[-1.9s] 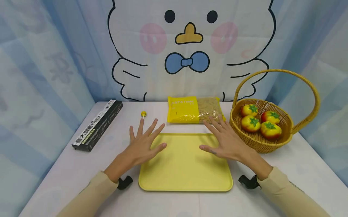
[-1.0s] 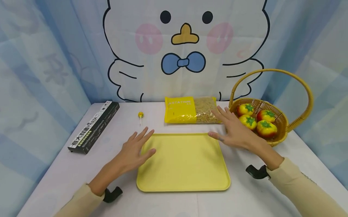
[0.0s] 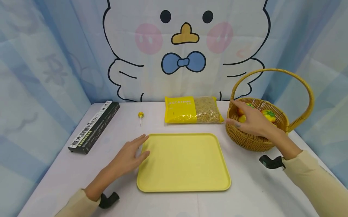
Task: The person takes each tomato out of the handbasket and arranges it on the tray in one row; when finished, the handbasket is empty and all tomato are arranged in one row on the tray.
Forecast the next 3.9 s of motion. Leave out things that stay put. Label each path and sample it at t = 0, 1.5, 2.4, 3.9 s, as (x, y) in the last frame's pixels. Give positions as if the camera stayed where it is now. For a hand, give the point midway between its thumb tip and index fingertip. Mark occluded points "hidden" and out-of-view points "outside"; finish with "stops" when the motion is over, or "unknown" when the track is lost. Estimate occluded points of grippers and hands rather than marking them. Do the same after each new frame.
left hand: (150, 143) (146, 150) (146, 153) (145, 154)
right hand: (229, 111) (248, 115) (246, 120) (245, 116)

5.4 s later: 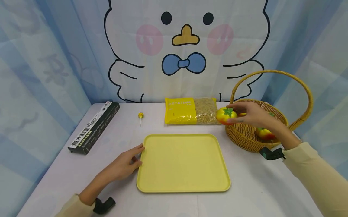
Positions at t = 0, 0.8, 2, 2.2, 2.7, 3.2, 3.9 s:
yellow-red tomato: (226, 116) (205, 123) (173, 135) (167, 137) (160, 137) (155, 138) (153, 138)
right hand: (227, 115) (205, 122) (174, 134) (168, 134) (161, 135) (156, 136) (154, 136)

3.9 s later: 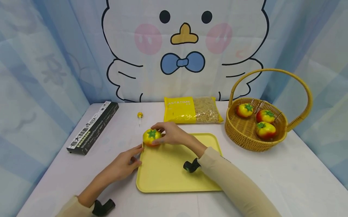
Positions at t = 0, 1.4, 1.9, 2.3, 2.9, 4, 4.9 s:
right hand: (153, 136) (154, 135) (161, 132) (176, 128) (202, 120) (243, 118) (259, 123)

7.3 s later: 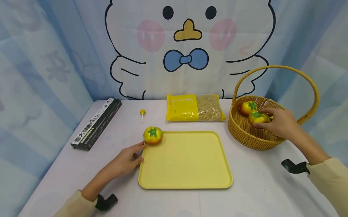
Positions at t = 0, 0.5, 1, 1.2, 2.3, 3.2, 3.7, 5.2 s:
yellow-red tomato: (259, 119) (247, 115) (236, 114) (230, 114) (195, 125) (176, 133) (173, 133) (173, 134)
right hand: (255, 118) (245, 116) (235, 114) (229, 115) (194, 125) (176, 132) (174, 132) (173, 133)

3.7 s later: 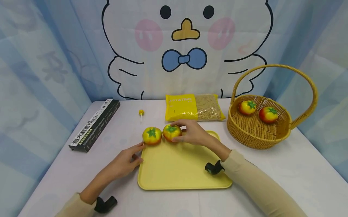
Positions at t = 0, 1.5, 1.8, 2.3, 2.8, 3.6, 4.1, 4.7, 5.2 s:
right hand: (173, 133) (172, 133) (172, 134) (173, 133) (181, 127) (216, 111) (237, 102) (256, 101) (267, 102)

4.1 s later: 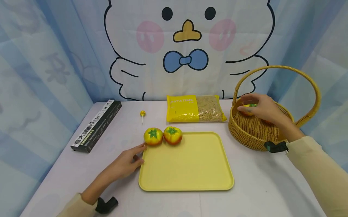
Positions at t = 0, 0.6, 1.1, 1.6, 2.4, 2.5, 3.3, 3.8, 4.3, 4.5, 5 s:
yellow-red tomato: (271, 117) (271, 117) (271, 117) (271, 117) (267, 116) (267, 116) (266, 110) (265, 108) (256, 108) (250, 108) (238, 111)
right hand: (238, 103) (257, 103) (269, 103) (271, 107) (267, 112) unknown

